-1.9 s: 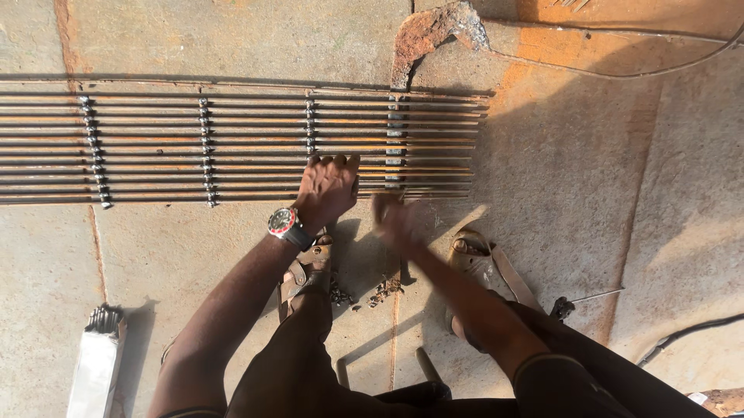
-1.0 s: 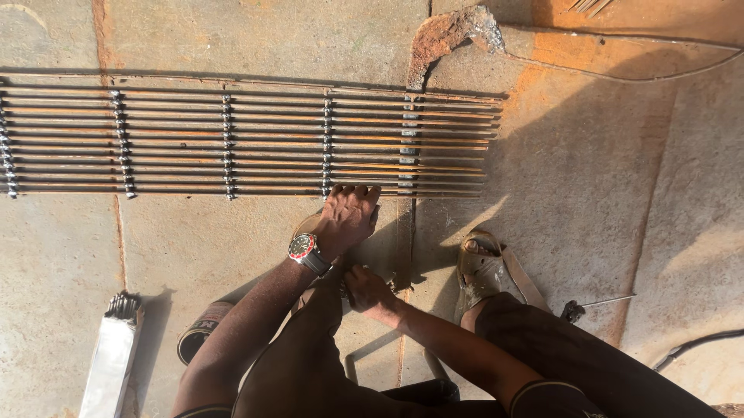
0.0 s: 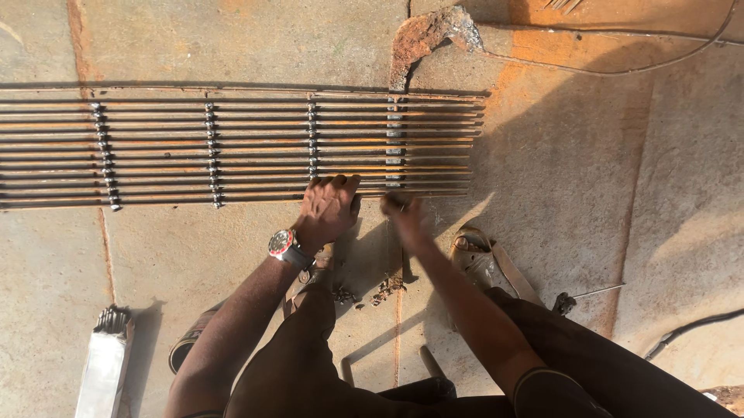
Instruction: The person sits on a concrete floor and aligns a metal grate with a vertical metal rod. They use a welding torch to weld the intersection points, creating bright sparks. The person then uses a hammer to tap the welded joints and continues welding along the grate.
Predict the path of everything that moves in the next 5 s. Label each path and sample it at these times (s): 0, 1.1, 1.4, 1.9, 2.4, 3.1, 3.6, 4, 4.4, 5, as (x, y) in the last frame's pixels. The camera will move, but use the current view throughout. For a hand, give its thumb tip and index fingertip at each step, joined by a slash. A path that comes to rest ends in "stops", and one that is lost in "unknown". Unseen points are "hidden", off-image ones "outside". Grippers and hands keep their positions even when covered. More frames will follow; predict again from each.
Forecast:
small metal spacer piece: hidden hidden hidden hidden hidden (406, 137) (394, 127) stops
left hand: (358, 195)/(357, 177) (371, 156)/(376, 114) (370, 157)/(377, 112) (352, 187)/(352, 169) (350, 194)/(349, 176) (363, 172)/(372, 139) (370, 161)/(373, 122) (376, 154)/(376, 121) (369, 153)/(369, 129) (358, 182)/(358, 169)
right hand: (380, 200)/(382, 196) (392, 114)/(394, 112) (399, 114)/(389, 108) (342, 292)/(336, 285) (344, 290)/(337, 287) (404, 131)/(404, 129) (394, 120)/(392, 115) (400, 119)/(389, 116) (395, 163)/(385, 168) (346, 298)/(339, 287)

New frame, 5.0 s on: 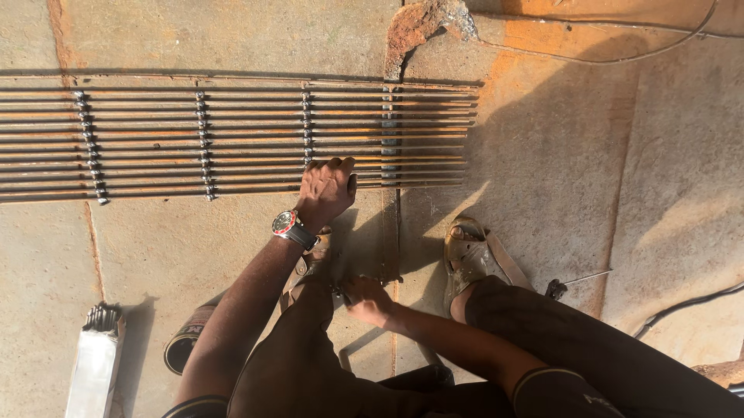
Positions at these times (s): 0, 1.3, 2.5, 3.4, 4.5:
left hand: (351, 174)/(351, 161) (364, 166)/(373, 125) (357, 169)/(362, 129) (350, 187)/(351, 158) (362, 168)/(371, 133)
right hand: (340, 291)/(333, 281) (398, 132)/(395, 127) (381, 186)/(377, 187) (332, 295)/(330, 282) (393, 127)/(390, 121)

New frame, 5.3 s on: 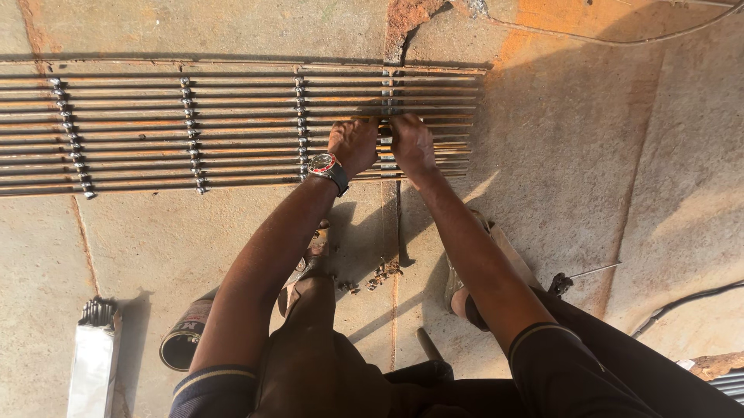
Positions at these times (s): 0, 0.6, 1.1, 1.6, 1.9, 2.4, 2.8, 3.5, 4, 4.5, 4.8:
small metal spacer piece: hidden hidden hidden (386, 157) (391, 144) (389, 129) stops
small metal spacer piece: hidden hidden hidden hidden hidden hidden hidden hidden hidden (391, 173) (398, 152)
left hand: (374, 139)/(378, 109) (352, 176)/(354, 153) (352, 180)/(358, 150) (354, 162)/(358, 143) (356, 165)/(359, 145) (361, 167)/(366, 130) (363, 170)/(367, 136) (360, 175)/(363, 146) (362, 178)/(366, 149) (355, 172)/(359, 145) (352, 173)/(356, 148)
right hand: (396, 115)/(381, 112) (354, 299)/(343, 290) (356, 271)/(353, 271) (390, 159)/(390, 154) (393, 145)/(395, 137) (389, 119)/(385, 116) (388, 118)/(386, 115) (364, 229)/(361, 230) (343, 284)/(339, 276) (389, 174)/(389, 168) (403, 159)/(403, 144)

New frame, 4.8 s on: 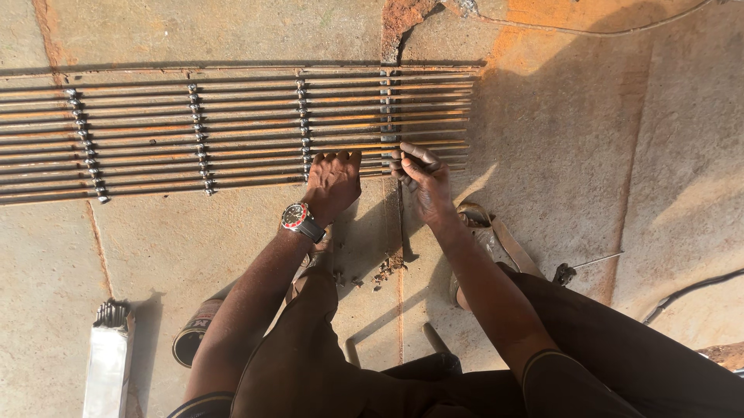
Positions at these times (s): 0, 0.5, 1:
left hand: (354, 174)/(357, 149) (355, 172)/(360, 143) (365, 172)/(369, 136)
right hand: (404, 158)/(403, 143) (409, 145)/(404, 138) (391, 130)/(390, 123)

